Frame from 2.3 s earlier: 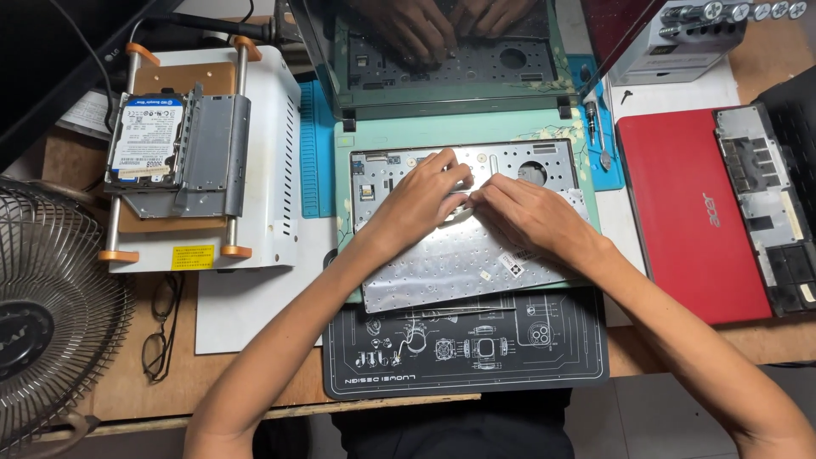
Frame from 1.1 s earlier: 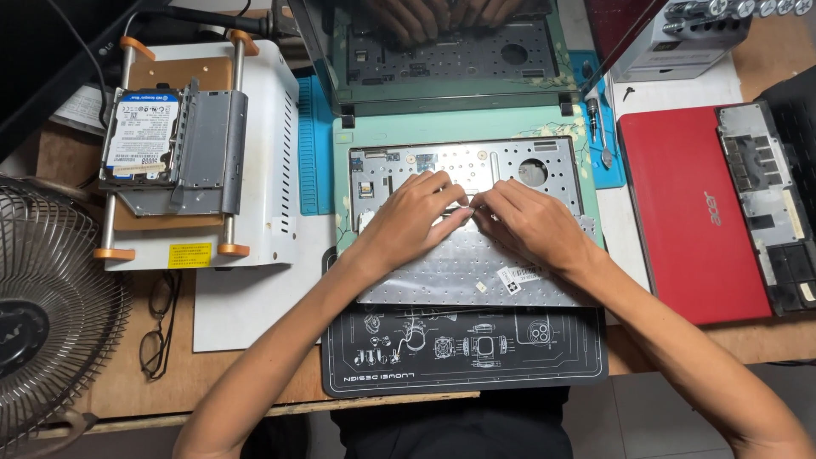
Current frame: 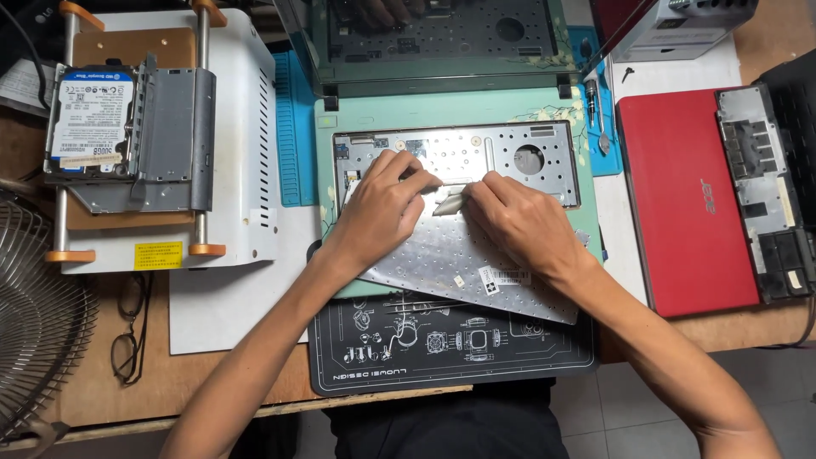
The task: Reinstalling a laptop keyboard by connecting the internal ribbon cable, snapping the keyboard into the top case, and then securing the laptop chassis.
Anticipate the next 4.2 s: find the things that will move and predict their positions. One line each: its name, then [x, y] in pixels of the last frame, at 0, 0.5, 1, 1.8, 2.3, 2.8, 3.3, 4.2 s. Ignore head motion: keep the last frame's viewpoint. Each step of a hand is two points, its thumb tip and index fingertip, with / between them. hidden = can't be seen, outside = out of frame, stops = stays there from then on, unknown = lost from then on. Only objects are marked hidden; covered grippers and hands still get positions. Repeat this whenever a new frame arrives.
left hand: [415, 190]/[434, 188] [409, 192]/[428, 196] [420, 192]/[439, 195] [415, 193]/[438, 197] [408, 196]/[443, 198] [421, 198]/[444, 198] [411, 209]/[451, 197] [410, 208]/[449, 197]
right hand: [481, 199]/[481, 201] [476, 196]/[474, 201] [473, 194]/[470, 199] [475, 200]/[472, 204] [491, 212]/[471, 207] [489, 216]/[468, 200] [501, 208]/[475, 200] [478, 192]/[468, 188]

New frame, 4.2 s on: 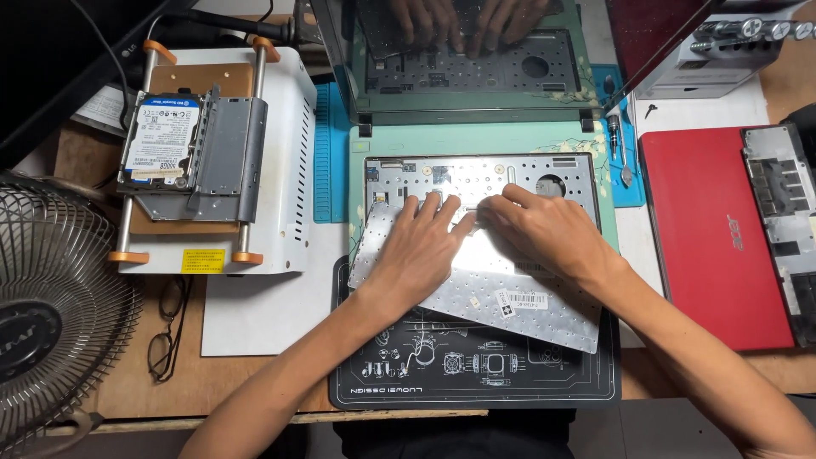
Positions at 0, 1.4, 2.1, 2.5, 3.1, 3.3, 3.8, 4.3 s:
black laptop keyboard with silver back: [479, 280] [478, 284] [482, 266] [483, 250] [491, 205] [489, 202] [486, 197] [476, 199]
left hand: [434, 230]/[471, 221] [434, 234]/[470, 222] [443, 250]/[451, 248] [419, 286]/[432, 247] [387, 187]/[384, 170] [386, 178]/[384, 161] [411, 176]/[389, 157] [416, 182]/[389, 160]
right hand: [499, 218]/[490, 214] [479, 340]/[476, 246] [549, 312]/[499, 261] [559, 276]/[525, 238] [591, 186]/[619, 153] [587, 181]/[611, 152] [565, 172]/[576, 149] [549, 185]/[568, 154]

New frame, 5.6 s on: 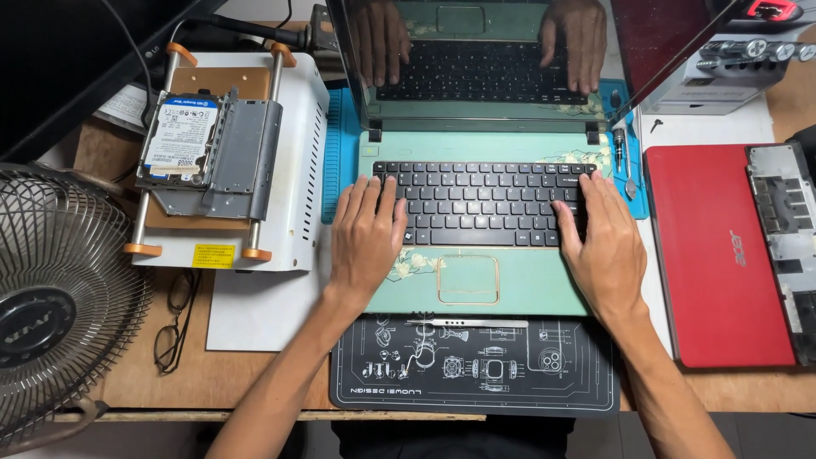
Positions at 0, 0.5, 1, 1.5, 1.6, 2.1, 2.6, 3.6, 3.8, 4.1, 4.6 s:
left hand: [404, 202]/[394, 184] [406, 203]/[394, 185] [410, 205]/[402, 187] [446, 224]/[445, 180] [448, 226]/[448, 180] [453, 223]/[455, 179] [453, 217]/[454, 170] [423, 211]/[396, 162] [415, 221]/[390, 173] [412, 227]/[390, 181] [421, 260]/[393, 213]
right hand: [555, 206]/[582, 179] [554, 207]/[589, 177] [536, 217]/[575, 181] [513, 221]/[553, 166] [511, 218]/[551, 165] [483, 227]/[501, 176] [460, 230]/[456, 177] [530, 219]/[569, 167] [541, 227]/[584, 179] [544, 241]/[586, 196] [547, 280]/[586, 231]

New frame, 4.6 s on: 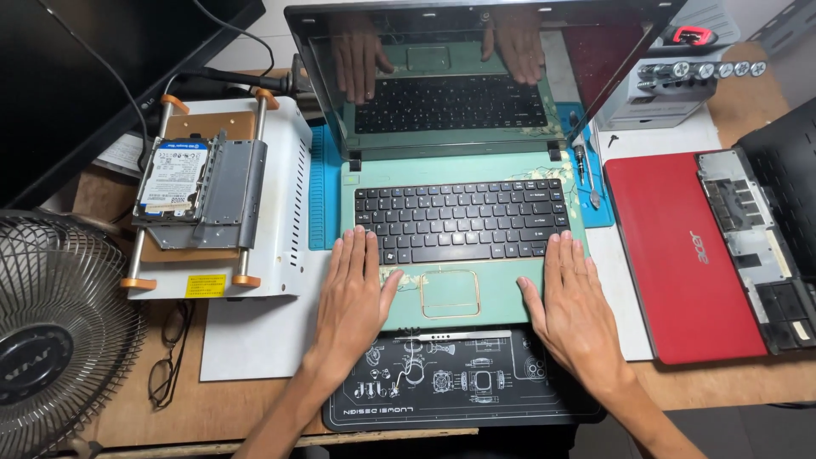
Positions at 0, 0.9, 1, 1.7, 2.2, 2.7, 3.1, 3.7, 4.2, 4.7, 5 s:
mint green Acer laptop: [460, 214] [460, 214] [460, 214] [460, 214] [460, 214] [460, 214] [457, 217] [456, 218] [457, 218] [468, 221] [475, 231]
left hand: [402, 275]/[373, 233] [450, 228]/[446, 180] [449, 227]/[445, 180] [451, 226]/[448, 177] [451, 226]/[445, 174] [449, 226]/[443, 174] [449, 225]/[443, 175] [450, 225]/[443, 174] [450, 225]/[443, 176] [447, 233]/[443, 194] [442, 273]/[431, 248]
right hand: [520, 286]/[553, 238] [467, 218]/[477, 170] [466, 218]/[473, 171] [461, 211]/[449, 175] [481, 104]/[500, 40] [444, 86]/[497, 13] [439, 96]/[497, 16] [448, 104]/[495, 25] [450, 123]/[494, 49] [489, 207]/[507, 188] [498, 290]/[494, 294]

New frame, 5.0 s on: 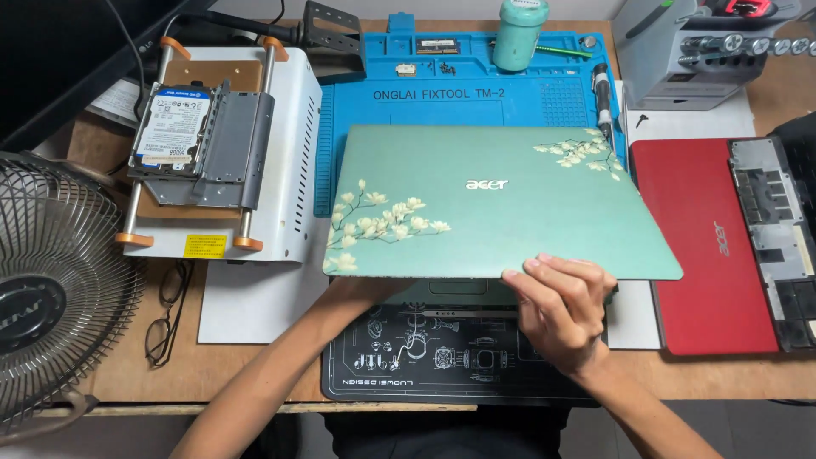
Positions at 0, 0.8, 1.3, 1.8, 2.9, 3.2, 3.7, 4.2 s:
mint green Acer laptop: [487, 210] [483, 216] [479, 217] [479, 217] [525, 139] [524, 107] [519, 97] [520, 82]
silver tweezers: [460, 314] [460, 314] [460, 314] [460, 314] [460, 314] [460, 314] [474, 293] [617, 188]
left hand: [454, 252]/[443, 225] [463, 375]/[483, 333] [418, 316]/[434, 276] [392, 303]/[419, 275] [404, 159]/[396, 130] [400, 116]/[379, 76] [394, 95]/[374, 54] [387, 74]/[370, 24]
right hand: [513, 272]/[509, 277] [498, 300]/[500, 290] [484, 313]/[503, 277] [493, 313]/[495, 276] [663, 164]/[745, 120] [468, 310]/[477, 281] [478, 303]/[477, 281] [626, 205]/[628, 188]

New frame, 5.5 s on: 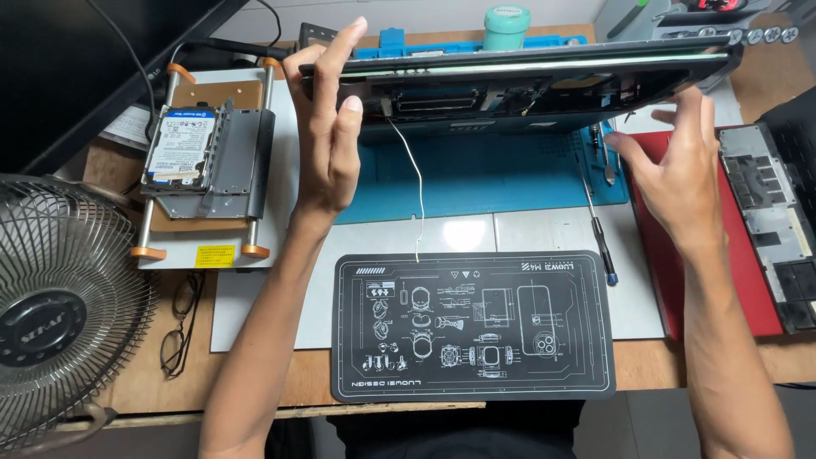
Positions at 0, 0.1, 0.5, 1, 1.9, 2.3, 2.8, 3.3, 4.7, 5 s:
mint green Acer laptop: [510, 87] [511, 85] [510, 109] [508, 105] [472, 193] [461, 195] stops
black screwdriver with blue cap: [598, 232] [598, 232] [598, 232] [598, 232] [598, 232] [598, 232] [598, 232] hidden [537, 202] [474, 218]
left hand: [352, 107]/[358, 32] [356, 115]/[353, 31] [353, 145]/[359, 72] [367, 143]/[287, 58] [359, 139]/[357, 119] [358, 140]/[360, 128] [358, 153]/[332, 112] [357, 158]/[350, 117] [399, 179]/[405, 154] [444, 213]/[451, 194]
right hand: [609, 136]/[660, 95] [612, 123]/[642, 82] [613, 128]/[634, 96] [642, 121]/[668, 71] [595, 165]/[601, 179] [572, 164]/[578, 171] [566, 175]/[588, 148] [555, 191]/[581, 155] [548, 219]/[551, 202] [495, 229]/[491, 215]

